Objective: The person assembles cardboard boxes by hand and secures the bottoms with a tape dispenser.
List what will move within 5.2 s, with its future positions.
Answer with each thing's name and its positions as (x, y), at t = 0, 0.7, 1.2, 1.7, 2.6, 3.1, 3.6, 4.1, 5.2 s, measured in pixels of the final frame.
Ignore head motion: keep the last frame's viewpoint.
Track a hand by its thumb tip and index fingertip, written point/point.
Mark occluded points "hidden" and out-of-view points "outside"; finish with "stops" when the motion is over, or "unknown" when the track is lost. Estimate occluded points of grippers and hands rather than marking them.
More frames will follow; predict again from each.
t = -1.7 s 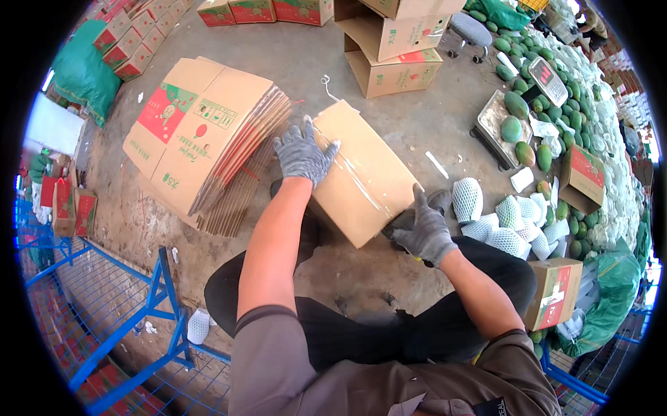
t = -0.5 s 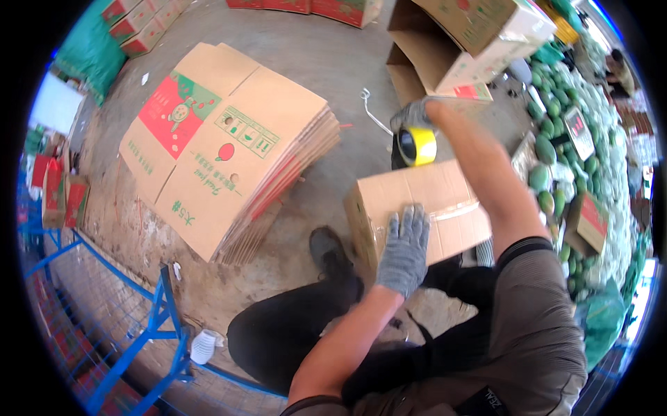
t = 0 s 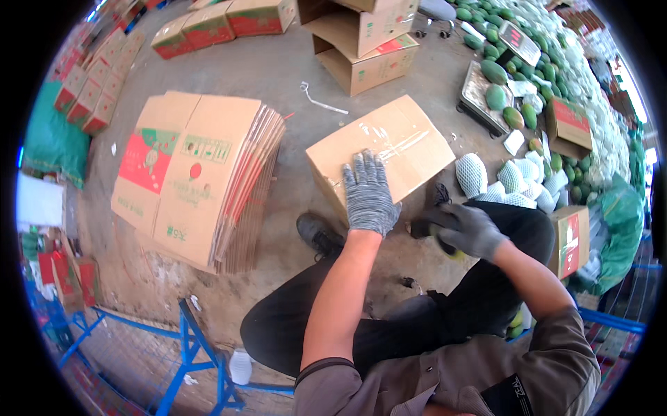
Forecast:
tape dispenser with yellow roll: (436, 231) (416, 190) (466, 225) (488, 190) (138, 153) (305, 207) (190, 160) (161, 168) hidden
printed cardboard fruit box: (380, 158) (389, 155) (473, 163) hidden hidden hidden hidden hidden hidden
printed cardboard fruit box: (185, 175) (185, 175) (185, 175) (185, 175) (185, 175) (185, 175) (115, 126) (199, 179) (401, 121)
left hand: (399, 201)/(376, 157) (361, 167)/(332, 115) (451, 188)/(458, 151) (519, 217)/(537, 184) (234, 211)/(206, 195) (230, 202)/(201, 193) unknown
right hand: (442, 235)/(448, 210) (410, 203)/(439, 168) (476, 209)/(470, 203) (503, 191)/(499, 166) (138, 163)/(137, 138) (313, 223)/(303, 187) (250, 215)/(221, 126) (163, 181)/(159, 162) (409, 180)/(402, 160)

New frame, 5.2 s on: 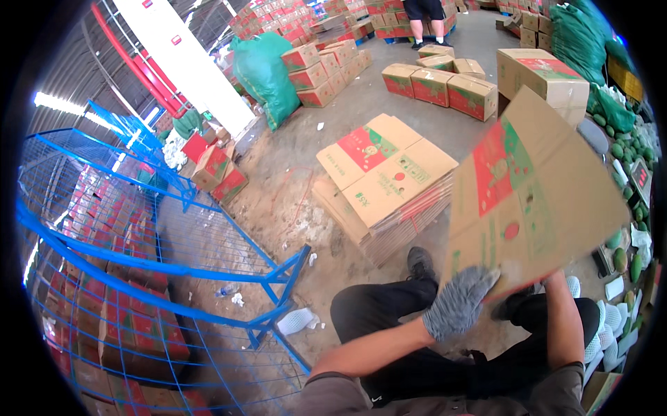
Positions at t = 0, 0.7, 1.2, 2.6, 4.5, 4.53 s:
tape dispenser with yellow roll: hidden (526, 254) (542, 244) (578, 216) (487, 202) (485, 199)
printed cardboard fruit box: (526, 198) (505, 247) (503, 249) (495, 250) stops
left hand: (477, 302)/(492, 272) (524, 251)/(509, 232) (498, 277)/(506, 264) (484, 279)/(484, 233) (531, 265)/(530, 237) (529, 264)/(528, 236)
right hand: (519, 245)/(520, 231) (519, 230)/(520, 232) (533, 225)/(537, 221) (573, 228)/(576, 223) (474, 189)/(477, 190) (476, 187)/(477, 188)

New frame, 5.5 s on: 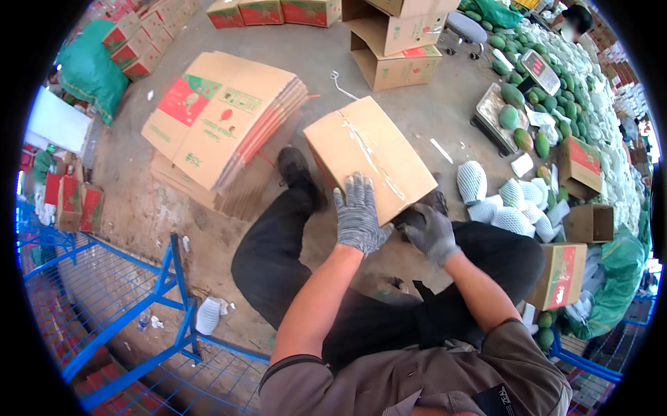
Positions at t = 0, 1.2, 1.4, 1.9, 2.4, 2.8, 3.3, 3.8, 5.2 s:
tape dispenser with yellow roll: (412, 219) (357, 98) (377, 75) (409, 168) (396, 172) (403, 194) (499, 211) (269, 78) (201, 67)
printed cardboard fruit box: (370, 161) (389, 171) (396, 162) (376, 139) (354, 135) (355, 149) (480, 160) (568, 180) (568, 180)
printed cardboard fruit box: (217, 116) (217, 116) (217, 116) (217, 116) (217, 116) (217, 116) (217, 116) (217, 116) (164, 75)
left hand: (389, 223)/(365, 182) (383, 171)/(369, 136) (387, 169)/(371, 132) (383, 163)/(367, 126) (355, 135)/(347, 110) (354, 129)/(343, 109) (567, 192)/(581, 163) (250, 155)/(224, 134) (96, 55)/(92, 43)
right hand: (411, 238)/(420, 217) (343, 92)/(347, 95) (376, 69)/(370, 69) (402, 160)/(415, 148) (390, 168)/(416, 146) (406, 178)/(409, 181) (519, 190)/(512, 174) (271, 85)/(281, 58) (217, 99)/(222, 54)

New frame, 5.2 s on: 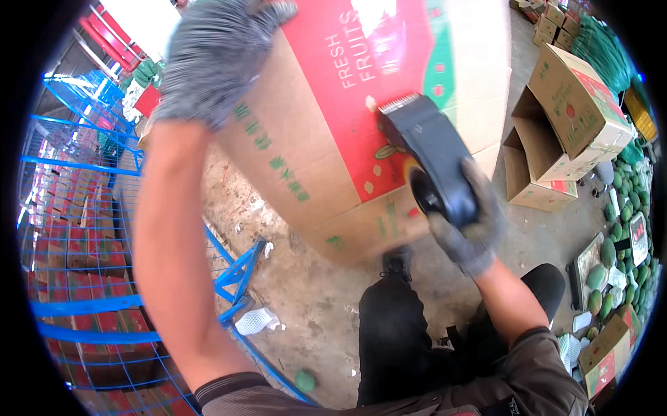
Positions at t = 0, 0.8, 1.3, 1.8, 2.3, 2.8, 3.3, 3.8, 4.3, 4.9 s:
tape dispenser with yellow roll: (432, 161) (451, 307) (488, 307) (514, 305) (522, 277) (554, 272) (557, 204) (516, 241) (561, 300) (525, 303)
printed cardboard fruit box: (365, 114) (384, 184) (542, 288) (514, 270) (511, 260) (519, 276) (489, 289) (498, 296) stops
left hand: (279, 28)/(273, 3) (396, 261)/(394, 234) (462, 386)/(486, 374) (512, 302)/(503, 274) (519, 281)/(506, 244) (479, 351)/(493, 324) (469, 331)/(463, 316) (477, 328)/(484, 288) (474, 320)/(482, 267) (509, 242)/(518, 212)
right hand: (435, 221)/(466, 168) (446, 321)/(466, 285) (505, 310)/(519, 288) (509, 304)/(518, 285) (518, 259)/(525, 251) (552, 252)/(557, 248) (541, 212)/(564, 196) (498, 258)/(514, 246) (558, 308)/(563, 300) (505, 319)/(520, 315)

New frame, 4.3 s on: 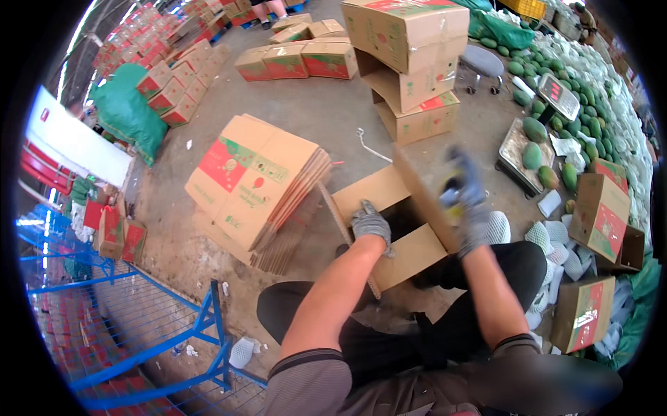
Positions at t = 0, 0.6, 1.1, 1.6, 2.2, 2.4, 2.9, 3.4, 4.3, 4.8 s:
tape dispenser with yellow roll: (454, 189) (424, 215) (438, 240) (356, 158) (390, 184) (388, 192) (447, 326) (440, 270) (402, 155) (449, 310)
printed cardboard fruit box: (391, 220) (384, 222) (388, 225) (391, 227) (392, 232) (392, 226) (394, 230) (398, 217) (404, 201) (410, 191)
left hand: (389, 257)/(368, 210) (367, 175)/(357, 146) (393, 178)/(379, 159) (428, 226)/(416, 195) (427, 228)/(412, 190) (423, 268)/(413, 223) (407, 284)/(386, 248) (376, 195)/(347, 172) (409, 239)/(401, 205) (411, 233)/(400, 196)
right hand: (452, 198)/(462, 189) (410, 239)/(430, 228) (424, 269)/(447, 247) (349, 152)/(363, 141) (385, 177)/(388, 159) (389, 198)/(394, 174) (444, 328)/(450, 306) (437, 263)/(450, 244) (382, 147)/(388, 148) (443, 288)/(450, 280)

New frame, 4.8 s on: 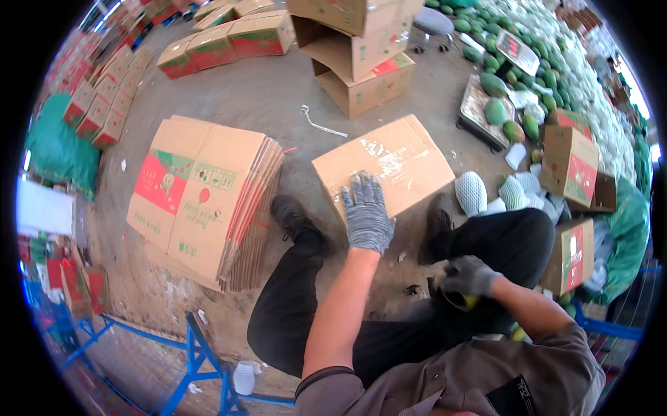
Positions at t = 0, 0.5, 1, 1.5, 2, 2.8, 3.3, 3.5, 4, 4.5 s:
tape dispenser with yellow roll: (454, 291) (434, 157) (434, 266) (409, 208) (411, 204) (430, 214) (493, 197) (522, 226) (567, 281) (550, 154)
printed cardboard fruit box: (384, 172) (381, 176) (386, 175) (386, 160) (387, 157) (386, 198) (493, 173) (611, 197) (633, 248) hidden
left hand: (394, 218)/(374, 179) (390, 221)/(371, 180) (388, 221)/(368, 181) (394, 187)/(366, 157) (383, 148)/(353, 119) (322, 217)/(332, 216) (436, 218)/(416, 180) (553, 267)/(563, 184) (579, 268)/(603, 251) (288, 227)/(253, 193)
right hand: (443, 272)/(447, 260) (436, 165)/(445, 134) (432, 277)/(439, 252) (401, 212)/(414, 189) (405, 209)/(418, 190) (419, 217)/(436, 198) (493, 197)/(504, 189) (558, 217)/(558, 206) (574, 276)/(577, 281) (568, 179)/(567, 132)

